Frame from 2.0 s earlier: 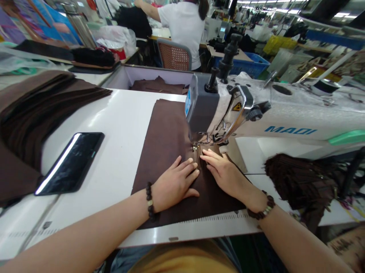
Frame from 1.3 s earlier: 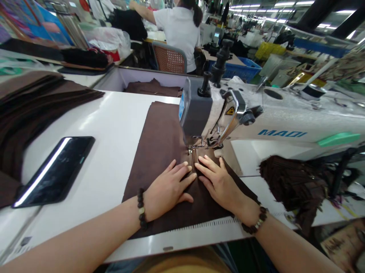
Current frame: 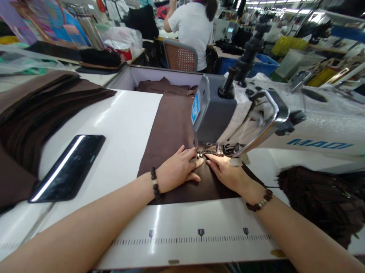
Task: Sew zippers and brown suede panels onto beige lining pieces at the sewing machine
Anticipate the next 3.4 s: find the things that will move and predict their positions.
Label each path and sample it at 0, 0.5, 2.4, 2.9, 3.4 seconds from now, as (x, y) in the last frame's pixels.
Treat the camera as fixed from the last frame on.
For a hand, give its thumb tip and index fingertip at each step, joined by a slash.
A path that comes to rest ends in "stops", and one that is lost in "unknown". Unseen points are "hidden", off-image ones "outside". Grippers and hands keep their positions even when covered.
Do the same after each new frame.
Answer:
brown suede panel with zipper and beige lining: (182, 143) (183, 141) (246, 174) (243, 172) (249, 174)
left hand: (201, 180)/(203, 161) (202, 178)/(204, 161) (195, 172)/(197, 172) (194, 166)/(195, 169) (189, 162)/(197, 161)

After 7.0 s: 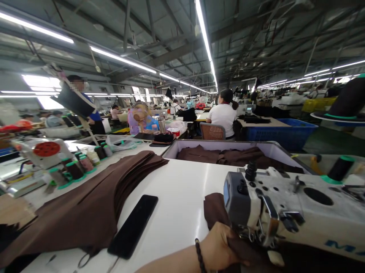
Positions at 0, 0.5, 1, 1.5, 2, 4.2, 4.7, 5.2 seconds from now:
brown suede panel with zipper and beige lining: (279, 262) outside outside outside outside outside outside outside

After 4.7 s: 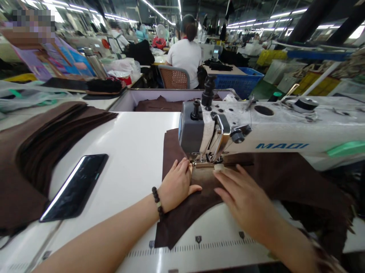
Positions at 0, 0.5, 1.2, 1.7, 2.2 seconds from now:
brown suede panel with zipper and beige lining: (252, 171) (242, 176) (244, 175) (244, 174) (241, 170)
left hand: (201, 189)/(193, 167) (202, 191)/(192, 168) (201, 187)/(193, 163) (200, 184)/(192, 163) (190, 178)/(190, 163)
right hand: (211, 184)/(206, 172) (203, 179)/(197, 167) (202, 176)/(197, 165) (201, 175)/(197, 164) (215, 194)/(214, 178)

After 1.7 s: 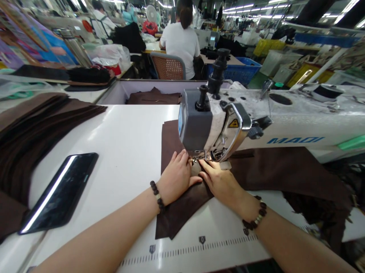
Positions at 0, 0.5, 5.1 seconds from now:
brown suede panel with zipper and beige lining: (248, 170) (245, 166) (207, 174)
left hand: (202, 181)/(193, 159) (191, 175)/(190, 160) (201, 204)/(198, 181)
right hand: (202, 171)/(198, 160) (218, 191)/(216, 175) (205, 198)/(195, 189)

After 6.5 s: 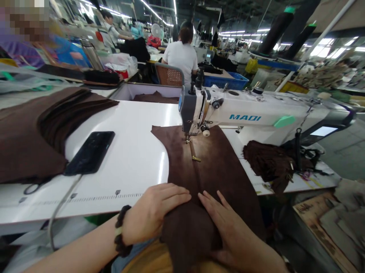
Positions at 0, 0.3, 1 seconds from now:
brown suede panel with zipper and beige lining: (208, 178) (209, 165) (214, 168)
left hand: (178, 208)/(196, 202) (179, 177)/(183, 170) (199, 196)/(194, 204)
right hand: (208, 248)/(200, 199) (227, 199)/(220, 193) (226, 201)/(222, 198)

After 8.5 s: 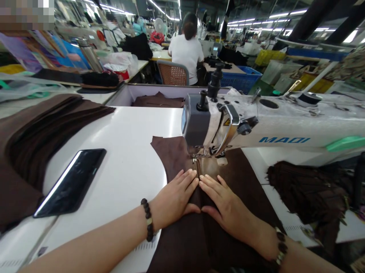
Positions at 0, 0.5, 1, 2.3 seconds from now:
left hand: (199, 213)/(198, 180) (202, 208)/(199, 177) (206, 228)/(198, 199) (201, 216)/(201, 189)
right hand: (207, 203)/(198, 184) (205, 199)/(197, 183) (205, 202)/(198, 186) (204, 184)/(200, 170)

